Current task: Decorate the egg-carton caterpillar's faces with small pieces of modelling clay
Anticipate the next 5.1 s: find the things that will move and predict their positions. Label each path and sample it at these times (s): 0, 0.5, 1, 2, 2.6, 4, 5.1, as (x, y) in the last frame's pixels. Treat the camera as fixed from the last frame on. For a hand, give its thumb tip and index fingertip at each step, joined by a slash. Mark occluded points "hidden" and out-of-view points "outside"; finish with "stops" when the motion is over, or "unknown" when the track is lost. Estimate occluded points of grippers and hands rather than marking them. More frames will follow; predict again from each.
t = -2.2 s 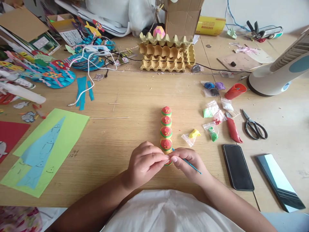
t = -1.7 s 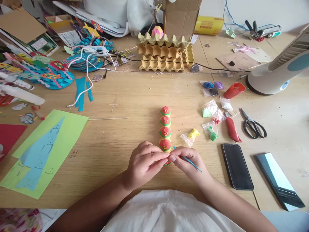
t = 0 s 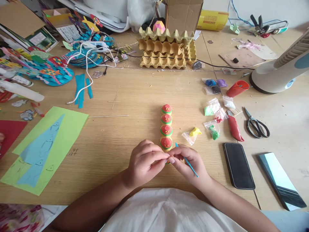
blue plastic sculpting tool: (187, 161) (192, 158) (191, 162) (191, 160) (187, 163) (190, 134) (181, 126)
left hand: (167, 155)/(170, 158) (168, 154)/(169, 154) (167, 154)/(170, 153) (166, 154)/(170, 154) (169, 158)/(171, 158) (157, 137)/(159, 128) (163, 120)/(166, 117)
right hand: (168, 158)/(166, 160) (177, 150)/(175, 159) (176, 153)/(176, 164) (175, 153)/(174, 163) (169, 158)/(169, 163) (175, 128)/(175, 132) (168, 121)/(168, 124)

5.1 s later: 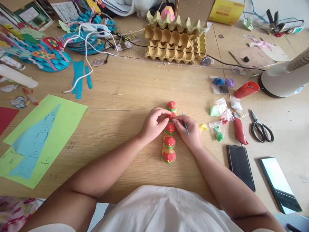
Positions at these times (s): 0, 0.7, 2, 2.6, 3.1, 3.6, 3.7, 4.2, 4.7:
blue plastic sculpting tool: (186, 125) (186, 125) (184, 125) (184, 125) (184, 125) (185, 125) (185, 125) (186, 124) (192, 124)
right hand: (173, 120)/(173, 122) (173, 119)/(173, 122) (173, 121)/(173, 123) (173, 120)/(173, 123) (173, 120)/(173, 123) (173, 120)/(174, 122) (173, 120)/(174, 122) (174, 122)/(175, 121) (187, 118)/(187, 117)

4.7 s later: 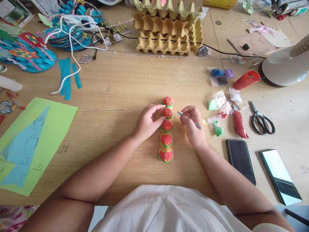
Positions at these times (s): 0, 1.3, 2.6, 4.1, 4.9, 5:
blue plastic sculpting tool: (189, 120) (182, 120) stops
right hand: (183, 114)/(183, 113) (172, 119)/(178, 120) (171, 119)/(177, 122) stops

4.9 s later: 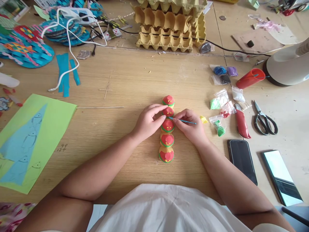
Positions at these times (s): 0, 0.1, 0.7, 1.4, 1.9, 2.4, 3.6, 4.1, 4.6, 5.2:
blue plastic sculpting tool: (182, 121) (182, 120) (182, 119) (182, 119) (182, 119) (186, 123) hidden (197, 157) (195, 157) (198, 165)
small clear bag of yellow clay: (204, 120) (204, 120) (204, 120) (204, 120) (204, 120) (204, 120) (194, 122) (176, 154) (176, 154) (176, 159)
left hand: (164, 115)/(168, 106) (164, 116)/(168, 106) (164, 115)/(168, 106) (164, 116)/(169, 106) (164, 115)/(169, 106) (163, 114)/(168, 106) (144, 133)/(147, 122) (166, 158)/(169, 159) (164, 153)/(171, 151) (167, 163)/(177, 154)
right hand: (172, 118)/(177, 121) (172, 119)/(177, 120) (172, 118)/(176, 118) (172, 118)/(175, 118) (172, 117)/(175, 118) (177, 119)/(177, 121) (203, 122)/(197, 120) (182, 159)/(180, 154) (180, 159)/(177, 152) (183, 165)/(180, 161)

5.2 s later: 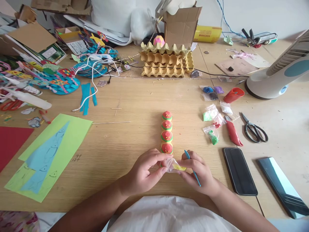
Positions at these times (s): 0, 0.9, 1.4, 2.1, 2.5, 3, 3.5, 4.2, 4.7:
blue plastic sculpting tool: (193, 168) (186, 172) (186, 169) (193, 164) (192, 167) (192, 169) (191, 171) (189, 166) (188, 167)
small clear bag of yellow clay: (174, 166) (177, 173) (175, 169) (174, 163) (174, 165) (174, 169) stops
left hand: (165, 167)/(173, 158) (172, 179)/(169, 168) (167, 170)/(167, 170) (164, 164)/(168, 167) (165, 164)/(171, 163) (172, 172)/(173, 167) (171, 173)/(173, 171) (168, 168)/(174, 166) (169, 171)/(171, 171)
right hand: (180, 170)/(177, 165) (176, 180)/(169, 169) (175, 174)/(170, 164) (180, 168)/(179, 165) (178, 171)/(176, 167) (176, 172)/(177, 169) (176, 175)/(178, 174) (177, 174)/(179, 168) (175, 174)/(177, 170)

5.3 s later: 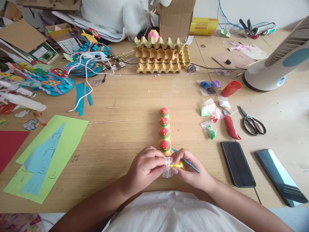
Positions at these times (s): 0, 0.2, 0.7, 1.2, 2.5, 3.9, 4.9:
blue plastic sculpting tool: (186, 161) (185, 161) (185, 160) (185, 161) (189, 160) (186, 163) (192, 166)
small clear bag of yellow clay: (171, 166) (171, 166) (173, 168) (173, 169) (175, 159) (175, 162) (176, 169)
left hand: (168, 163)/(171, 163) (167, 164)/(169, 167) (167, 165)/(171, 166) (170, 167)/(175, 168) (167, 167)/(169, 170) (167, 168)/(173, 171) (169, 171)/(172, 172)
right hand: (173, 169)/(177, 165) (173, 170)/(177, 164) (172, 169)/(179, 163) (172, 169)/(181, 165) (176, 163)/(182, 162) (171, 164)/(169, 164) (177, 164)/(176, 170)

